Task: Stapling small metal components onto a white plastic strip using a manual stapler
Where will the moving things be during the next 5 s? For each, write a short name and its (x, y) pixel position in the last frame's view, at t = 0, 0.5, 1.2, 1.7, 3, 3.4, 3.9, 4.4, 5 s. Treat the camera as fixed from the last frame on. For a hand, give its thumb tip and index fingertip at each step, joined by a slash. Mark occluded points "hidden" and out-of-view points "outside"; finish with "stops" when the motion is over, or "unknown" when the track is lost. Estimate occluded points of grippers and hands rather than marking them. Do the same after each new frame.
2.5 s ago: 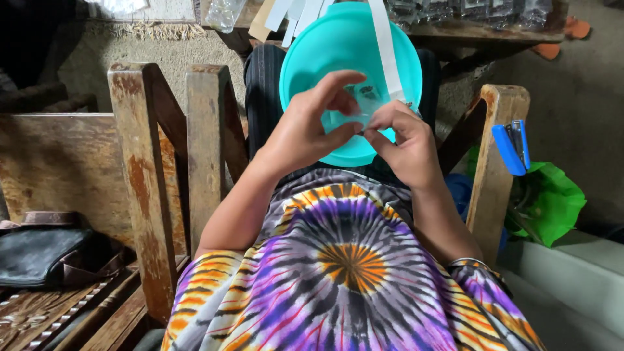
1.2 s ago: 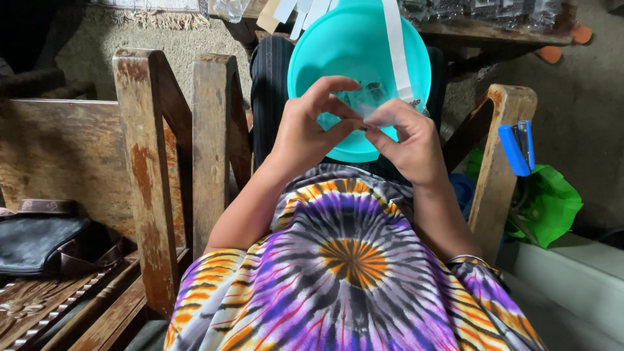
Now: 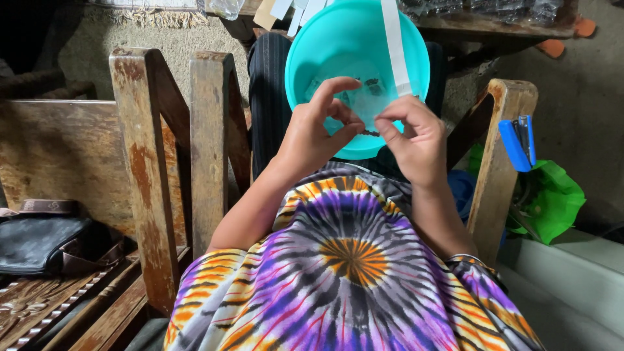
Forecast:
small clear packet of dark pieces: (370, 120) (370, 131) (371, 140) (370, 136) (367, 139) (369, 142) (369, 141) (366, 136) (370, 139)
left hand: (358, 129)/(358, 84) (361, 129)/(335, 118) (364, 136)/(368, 130) (356, 128)/(358, 129) (328, 117)/(331, 117) (365, 132)/(367, 128) (368, 134)/(370, 135) (356, 125)/(357, 125) (352, 130)/(369, 132)
right hand: (375, 117)/(377, 121) (383, 130)/(403, 126) (378, 134)/(384, 127) (379, 129)/(378, 127) (383, 130)/(384, 133) (375, 131)/(377, 136) (371, 130)/(373, 133) (396, 129)/(397, 130) (383, 130)/(382, 133)

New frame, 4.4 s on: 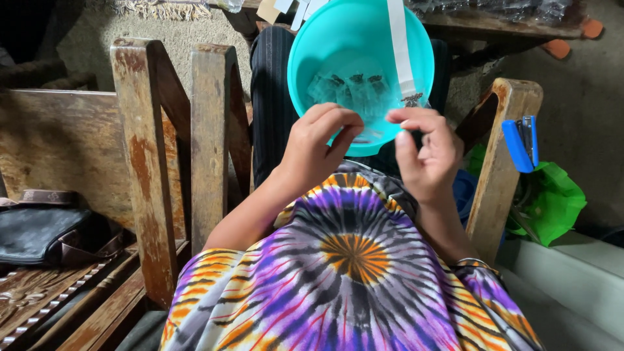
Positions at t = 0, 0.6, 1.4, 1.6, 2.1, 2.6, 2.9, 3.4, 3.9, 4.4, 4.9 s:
small clear packet of dark pieces: (369, 135) (373, 138) (373, 129) (373, 132) (371, 138) (376, 138) (377, 139) (379, 139) (373, 137) (373, 139) (410, 135)
left hand: (359, 123)/(360, 123) (355, 128)/(372, 130) (362, 125)/(368, 119) (364, 121)/(369, 123) (364, 126)/(369, 124) (371, 132)/(373, 131) (366, 129)/(371, 135) (366, 131)/(369, 136) (363, 129)/(365, 130) (370, 133)/(369, 136) (403, 135)/(406, 125)
right hand: (399, 128)/(401, 129) (386, 128)/(385, 132) (382, 130)/(377, 118) (380, 130)/(374, 122) (382, 128)/(381, 125) (378, 125)/(380, 130) (378, 129)/(381, 135) (394, 130)/(394, 136) (383, 128)/(382, 128) (378, 129)/(379, 132) (415, 128)/(415, 135)

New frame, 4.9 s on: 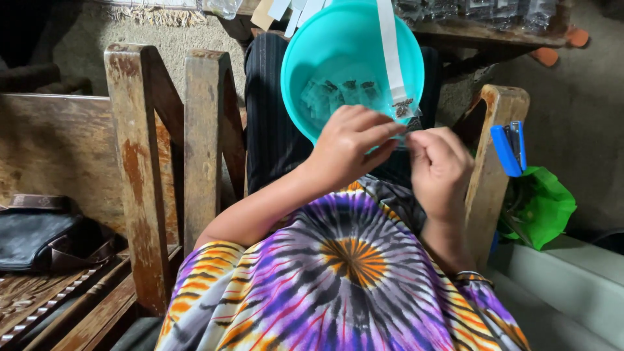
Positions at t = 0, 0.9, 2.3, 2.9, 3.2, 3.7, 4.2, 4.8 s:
white strip with stapled packets: (391, 54) (394, 57) (397, 83) (395, 82) (393, 82) (390, 81) (390, 80) (382, 74)
small clear packet of dark pieces: (405, 138) (426, 137) (381, 123) (379, 122) (379, 120) (376, 123) (374, 124) (369, 124)
left hand: (398, 139)/(401, 129) (390, 66)/(400, 67) (370, 140)/(394, 101) (362, 130)/(391, 101) (362, 122)/(391, 99) (376, 121)/(374, 109) (370, 113)/(372, 115) (362, 110)/(361, 116)
right hand: (409, 131)/(409, 139) (446, 130)/(441, 136) (388, 115)/(393, 118) (386, 114)/(392, 120) (389, 113)/(393, 118) (386, 111)/(392, 118) (383, 113)/(389, 118) (500, 128)/(553, 124)

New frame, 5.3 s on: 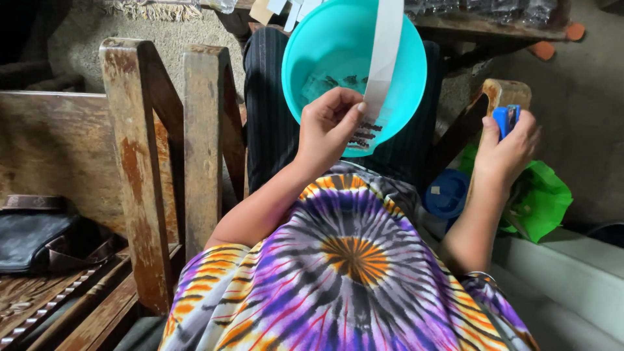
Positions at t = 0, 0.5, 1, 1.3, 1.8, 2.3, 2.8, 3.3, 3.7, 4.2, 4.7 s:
blue stapler: (506, 122) (416, 130) (399, 134) (396, 133) (391, 154) (396, 150) (500, 123) (511, 125) (513, 134) stops
white strip with stapled packets: (381, 66) (396, 70) (410, 68) (408, 67) (440, 67) (433, 48) (368, 83) (357, 72) (354, 57) (401, 43) (412, 53)
small clear packet of dark pieces: (370, 119) (373, 127) (371, 134) (368, 134) (362, 137) (358, 140) (354, 143) (349, 131) (384, 104) (414, 80) (417, 85)
left hand: (362, 104)/(364, 109) (368, 120)/(371, 114) (375, 121)/(379, 116) (373, 122)/(377, 117) (395, 178)/(389, 133) (377, 150)/(379, 127) (353, 137)/(354, 134) (350, 132)/(350, 134) (366, 139)/(360, 137) (335, 62)/(339, 47) (358, 89)/(358, 86)
right hand: (486, 117)/(518, 113) (397, 145)/(408, 105) (378, 149)/(400, 117) (374, 146)/(399, 121) (370, 177)/(402, 145) (372, 164)/(392, 135) (481, 121)/(520, 110) (498, 119)/(538, 111) (365, 158)/(393, 125) (420, 95)/(426, 74) (427, 105)/(427, 92)

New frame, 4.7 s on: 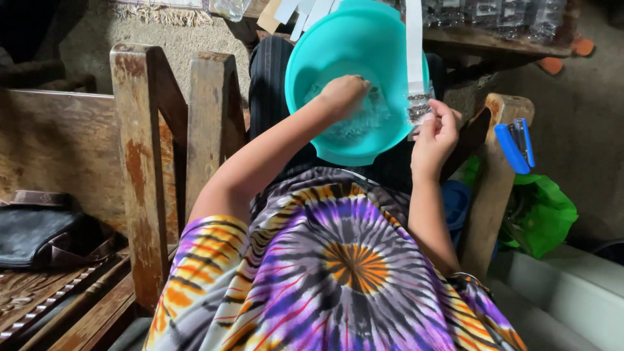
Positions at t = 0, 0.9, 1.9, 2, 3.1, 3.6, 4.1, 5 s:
white strip with stapled packets: (415, 63) (408, 74) (416, 50) stops
small clear packet of dark pieces: (419, 95) (409, 114) (415, 115) stops
small clear packet of dark pieces: hidden (354, 86) (377, 131) (377, 131) (366, 134) (368, 141) (371, 145) (370, 140)
left hand: (361, 97)/(362, 94) (349, 89)/(348, 90) (372, 134)/(371, 142) (373, 139)/(368, 148) (371, 146)/(364, 135) (366, 147)/(360, 146) (369, 154)/(367, 153) (363, 150)/(363, 131)
right hand: (430, 115)/(430, 102) (418, 136)/(425, 124) (360, 136)/(364, 136) (358, 141)/(362, 141) (371, 143)/(372, 144) (369, 150)/(371, 150) stops

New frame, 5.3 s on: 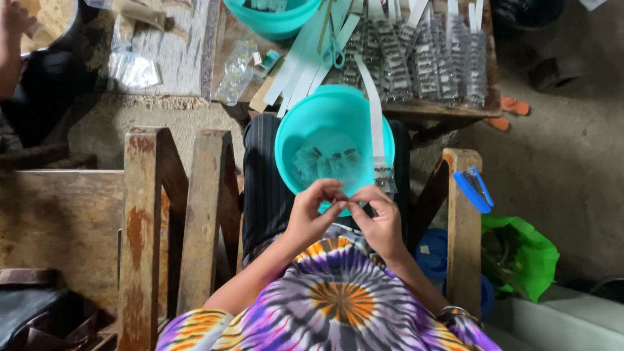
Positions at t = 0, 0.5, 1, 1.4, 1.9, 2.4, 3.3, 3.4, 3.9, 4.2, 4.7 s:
small clear packet of dark pieces: (349, 191) (351, 170) (353, 155) (347, 161) (351, 168) (352, 179) (359, 178) (359, 179) (356, 183) (354, 185) (350, 184)
left hand: (346, 204)/(342, 185) (345, 172)/(340, 154) (344, 156)/(344, 144) (338, 156)/(345, 153) (339, 166)/(347, 162) (345, 168)/(350, 164) (348, 172)/(355, 166) (351, 173)/(354, 166) (348, 175)/(354, 173) (349, 179)/(354, 179) (340, 182)/(344, 181)
right hand: (348, 202)/(349, 203) (356, 173)/(358, 175) (362, 146)/(378, 157) (352, 163)/(360, 158) (354, 168)/(360, 167) (362, 175)/(369, 172) (369, 170)/(374, 166) (369, 170)/(373, 166) (365, 174)/(368, 170) (358, 173)/(358, 175) (381, 168)/(376, 170)

